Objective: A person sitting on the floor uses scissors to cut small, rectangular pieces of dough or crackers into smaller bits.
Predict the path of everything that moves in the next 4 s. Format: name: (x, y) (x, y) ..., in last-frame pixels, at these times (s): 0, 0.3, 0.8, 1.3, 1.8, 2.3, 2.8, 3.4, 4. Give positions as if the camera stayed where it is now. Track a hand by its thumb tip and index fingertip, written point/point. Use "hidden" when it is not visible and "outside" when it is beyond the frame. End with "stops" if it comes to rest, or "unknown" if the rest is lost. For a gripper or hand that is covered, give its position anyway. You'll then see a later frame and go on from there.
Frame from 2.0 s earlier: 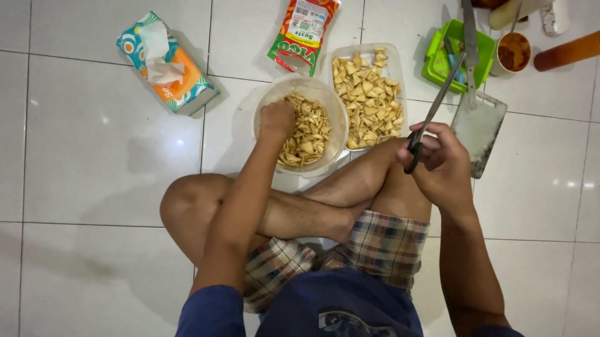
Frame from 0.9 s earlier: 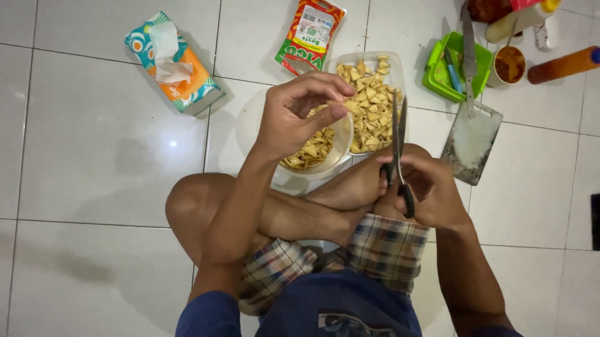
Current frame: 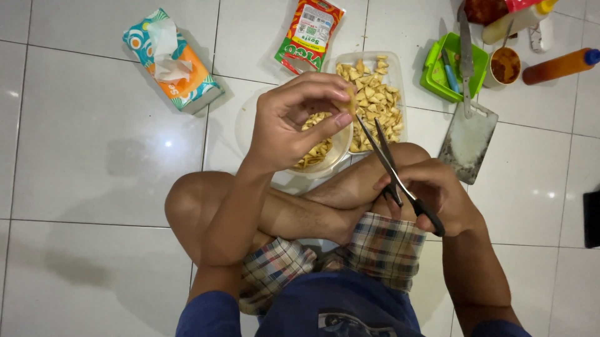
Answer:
black-handled scissors: (393, 174) (381, 167) (378, 152) (397, 172) (398, 172) (401, 169) (402, 169) (407, 172) (418, 161)
yellow cracker piece: (352, 101) (355, 101) (354, 101) (349, 96) (354, 97) (360, 100) (361, 107) (363, 120) (347, 135)
left hand: (352, 116)/(349, 97) (357, 119)/(354, 93) (361, 117)/(354, 91) (352, 110)/(342, 89) (354, 114)/(348, 96) (358, 117)/(355, 99) (361, 122)/(359, 103) (364, 133)/(363, 114) (348, 145)/(349, 131)
right hand: (421, 231)/(382, 190) (388, 187)/(373, 162) (364, 196)/(378, 153) (398, 224)/(383, 173) (424, 225)/(386, 191) (430, 220)/(395, 198) (431, 217)/(395, 198) (442, 221)/(406, 202) (458, 205)/(416, 192)

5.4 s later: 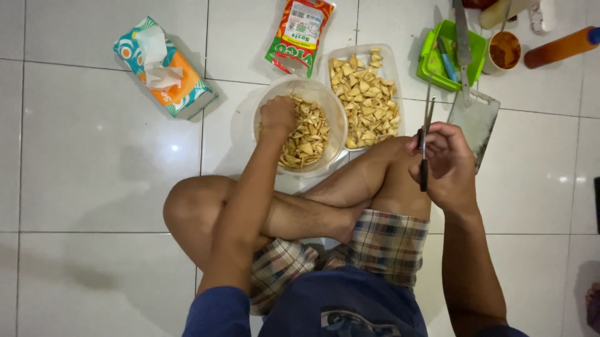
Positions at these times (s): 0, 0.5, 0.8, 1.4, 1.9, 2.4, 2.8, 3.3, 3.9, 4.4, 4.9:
black-handled scissors: (425, 138) (406, 146) (406, 146) (408, 147) (410, 146) (405, 152) (398, 152) (398, 156) (391, 168) (388, 169) (380, 174)
yellow cracker piece: hidden hidden hidden hidden hidden hidden hidden hidden (340, 104) (332, 98) (325, 99)
left hand: (289, 112)/(285, 114) (329, 106)/(332, 95) (334, 105)/(329, 87) (339, 95)/(337, 84) (290, 103)/(292, 96) (299, 111)/(300, 102) (302, 104)/(302, 104) (302, 102)/(301, 101) (332, 112)/(337, 89) (324, 103)/(331, 86) (314, 105)/(315, 95)
right hand: (404, 168)/(427, 128) (392, 177)/(408, 134) (391, 178)/(406, 135) (395, 176)/(406, 136) (396, 178)/(409, 136) (391, 180)/(402, 142) (383, 182)/(396, 141) (385, 188)/(397, 144) (390, 215)/(377, 163) (391, 222)/(369, 164) (385, 224)/(364, 177)

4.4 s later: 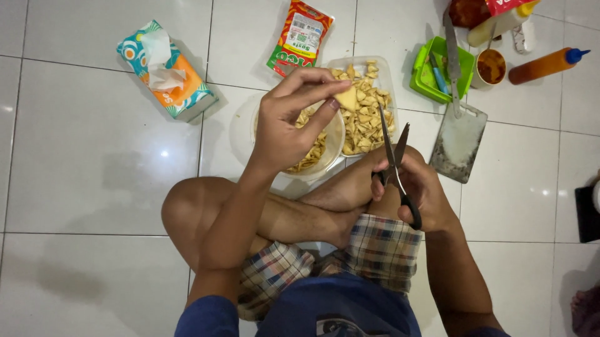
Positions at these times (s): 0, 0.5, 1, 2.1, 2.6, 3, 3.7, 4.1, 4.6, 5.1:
yellow cracker piece: (346, 97) (341, 98) (341, 100) (348, 120) (351, 114) (353, 117) (361, 117) (360, 127) (364, 112) (366, 123)
left hand: (338, 103)/(346, 86) (329, 104)/(331, 94) (340, 116)/(344, 107) (353, 139)/(354, 114) (353, 128)/(348, 104) (354, 130)/(350, 100) (358, 126)/(357, 115) (353, 133)/(363, 117) (355, 118)/(359, 104) (358, 125)/(360, 116)
right hand: (399, 219)/(376, 165) (397, 219)/(373, 175) (407, 222)/(370, 187) (431, 210)/(387, 198) (410, 217)/(385, 201) (431, 215)/(385, 199) (442, 216)/(386, 204) (448, 213)/(389, 197) (440, 229)/(377, 203) (443, 222)/(382, 202)

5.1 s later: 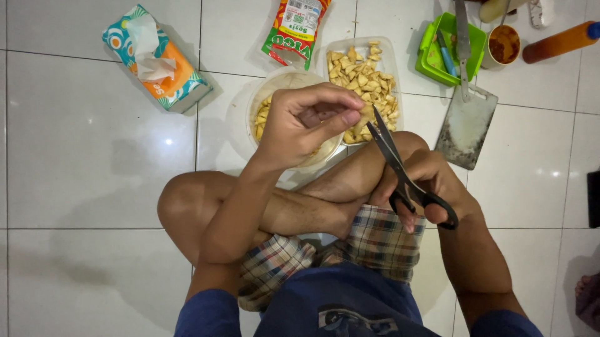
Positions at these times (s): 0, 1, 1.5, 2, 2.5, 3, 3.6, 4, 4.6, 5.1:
black-handled scissors: (398, 168) (423, 135) (426, 135) (401, 158) (386, 167) (393, 163) (386, 156) (378, 158) (374, 149) (376, 151)
yellow cracker piece: hidden hidden hidden hidden (342, 89) (332, 90) (345, 91) (350, 91) (349, 91) (357, 101)
left hand: (356, 116)/(359, 106) (335, 76)/(341, 62) (300, 141)/(301, 138) (337, 99)/(343, 94) (342, 112)/(340, 89) (339, 102)/(342, 90) (342, 111)/(326, 72) (350, 118)/(337, 94) (346, 116)/(336, 95) (356, 113)/(350, 100)
right hand: (447, 221)/(382, 198) (405, 176)/(417, 150) (405, 167)/(419, 138) (399, 197)/(397, 153) (420, 217)/(388, 177) (421, 213)/(401, 173) (390, 207)/(389, 163) (365, 201)/(380, 154) (365, 189)/(380, 154) (361, 187)/(380, 151)

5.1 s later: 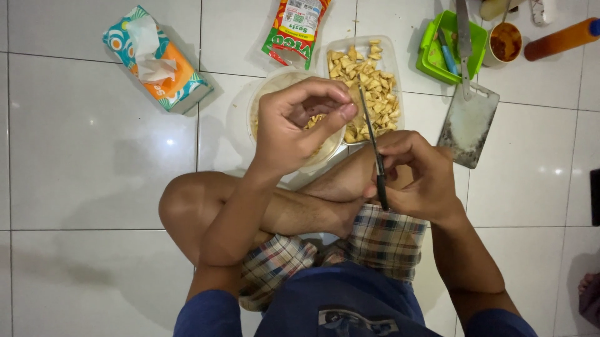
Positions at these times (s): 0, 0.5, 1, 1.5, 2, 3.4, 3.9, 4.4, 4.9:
black-handled scissors: (375, 150) (371, 148) (390, 180) (392, 180) (402, 179) (399, 175) (399, 171) (404, 172) (398, 168)
yellow cracker piece: (354, 100) (355, 111) (340, 102) (346, 107) (348, 109) (353, 109) (356, 109) (358, 112) (354, 110)
left hand: (354, 112)/(348, 99) (348, 125)/(345, 113) (334, 122)/(328, 99) (339, 129)/(335, 106) (342, 128)/(338, 107) (344, 116)/(349, 99) (351, 119)/(350, 98) (353, 124)/(354, 105) (349, 120)/(348, 101)
right hand: (360, 186)/(379, 150) (361, 185)/(379, 151) (429, 246)/(385, 193) (441, 245)/(392, 193) (465, 240)/(400, 195) (448, 228)/(411, 193) (456, 231)/(409, 194) (462, 226)/(405, 193) (437, 223)/(413, 192)

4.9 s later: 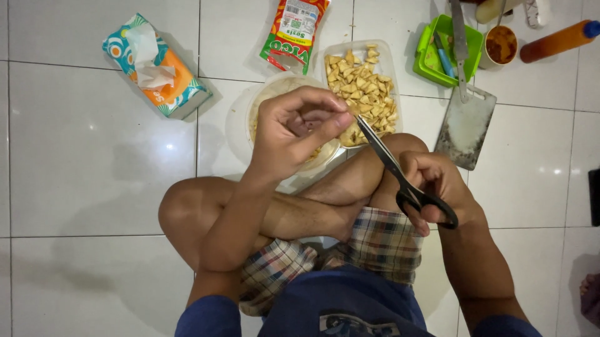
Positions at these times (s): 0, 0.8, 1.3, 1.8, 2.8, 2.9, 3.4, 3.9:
black-handled scissors: (395, 168) (394, 177) (390, 151) (403, 141) (396, 154) (394, 158) (396, 179) (400, 178)
yellow cracker piece: hidden hidden hidden hidden (340, 100) (345, 105) (347, 113) (353, 116)
left hand: (345, 121)/(344, 103) (326, 110)/(327, 100) (303, 98)/(304, 80) (284, 127)/(285, 126) (338, 106)/(338, 80) (339, 113)/(336, 76) (344, 132)/(342, 117) (349, 134)/(351, 118)
right hand: (434, 223)/(411, 192) (432, 236)/(375, 182) (383, 186)/(378, 136) (389, 175)/(389, 133) (396, 200)/(378, 146) (402, 204)/(380, 156) (436, 231)/(390, 197) (444, 227)/(390, 197)

